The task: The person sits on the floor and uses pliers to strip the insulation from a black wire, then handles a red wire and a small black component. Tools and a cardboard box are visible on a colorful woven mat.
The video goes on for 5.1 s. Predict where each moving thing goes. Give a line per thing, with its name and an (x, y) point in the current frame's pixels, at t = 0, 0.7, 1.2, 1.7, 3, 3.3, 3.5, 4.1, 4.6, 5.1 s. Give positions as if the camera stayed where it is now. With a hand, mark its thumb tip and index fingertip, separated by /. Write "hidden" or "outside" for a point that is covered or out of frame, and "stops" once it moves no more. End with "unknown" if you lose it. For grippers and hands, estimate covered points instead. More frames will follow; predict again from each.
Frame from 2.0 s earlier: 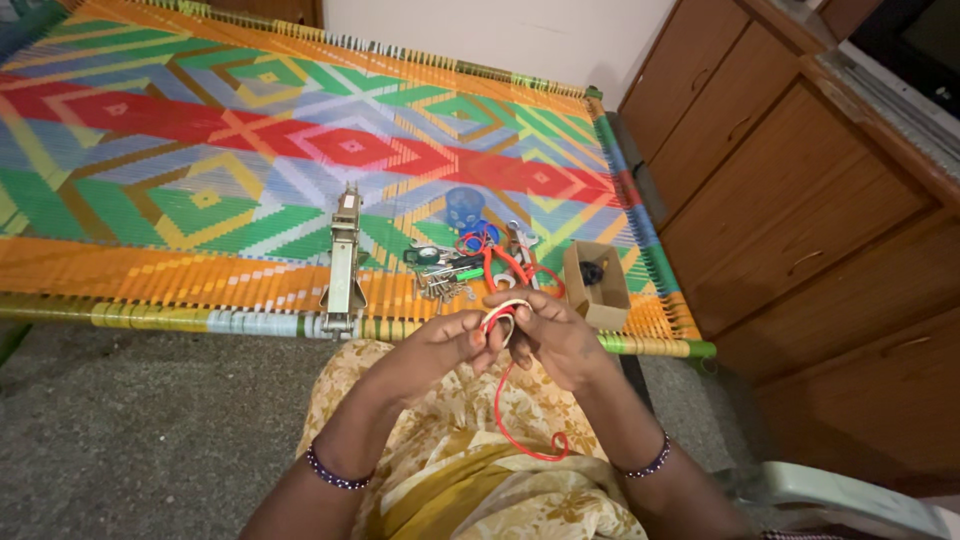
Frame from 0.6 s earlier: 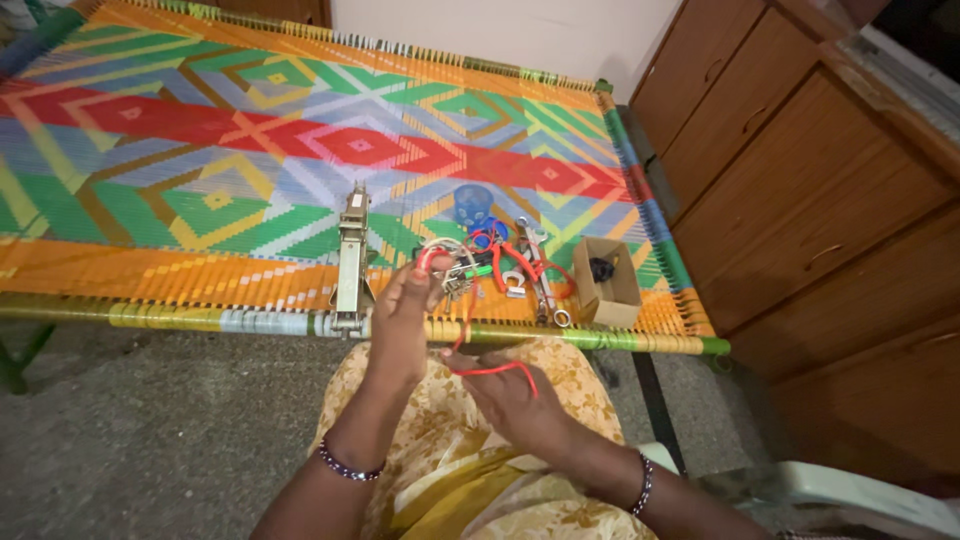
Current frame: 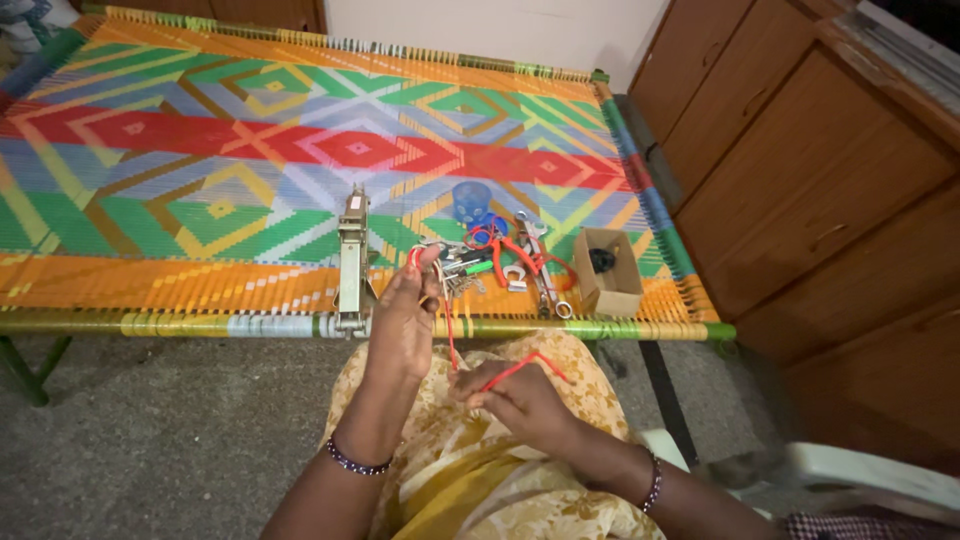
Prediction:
red and white wire bundle: (435, 273) (529, 341) (470, 289) (474, 294) (526, 312) (519, 314) (514, 311) (505, 312) (513, 317) (520, 321)
left hand: (411, 270)/(425, 258) (520, 345)/(529, 357) (439, 284)/(454, 299) (455, 289)/(473, 298) (508, 322)/(512, 343) (506, 316)/(520, 326) (497, 316)/(509, 323) (479, 312)/(494, 328) (500, 313)/(508, 324) (510, 334)/(503, 324)
right hand: (472, 398)/(463, 393) (611, 229)/(598, 224) (564, 297)/(555, 286) (488, 387)/(478, 375) (532, 314)/(517, 316) (524, 313)/(518, 302) (518, 316)/(523, 303) (511, 323)/(522, 309) (521, 331)/(526, 290) (527, 330)/(525, 300)

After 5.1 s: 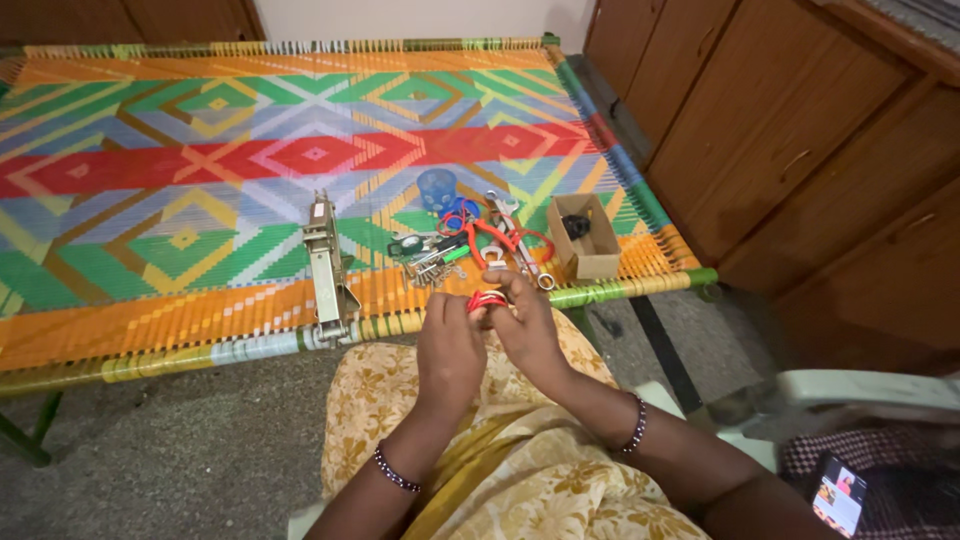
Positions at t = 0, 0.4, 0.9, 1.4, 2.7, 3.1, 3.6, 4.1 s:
red and white wire bundle: (486, 301) (486, 307) (476, 312) (498, 335) (474, 315) (482, 309) (479, 316) (476, 316)
left hand: (477, 316)/(468, 307) (474, 310)/(469, 307) (471, 313)/(485, 324) (486, 323)/(479, 327) (463, 314)/(460, 290) (478, 320)/(468, 313) (475, 317)/(477, 301) (472, 310)/(480, 312)
right hand: (496, 309)/(489, 279) (484, 315)/(486, 272) (488, 343)/(478, 337) (494, 311)/(494, 309) (512, 300)/(517, 290) (489, 315)/(484, 283) (492, 319)/(493, 271) (484, 320)/(481, 293)

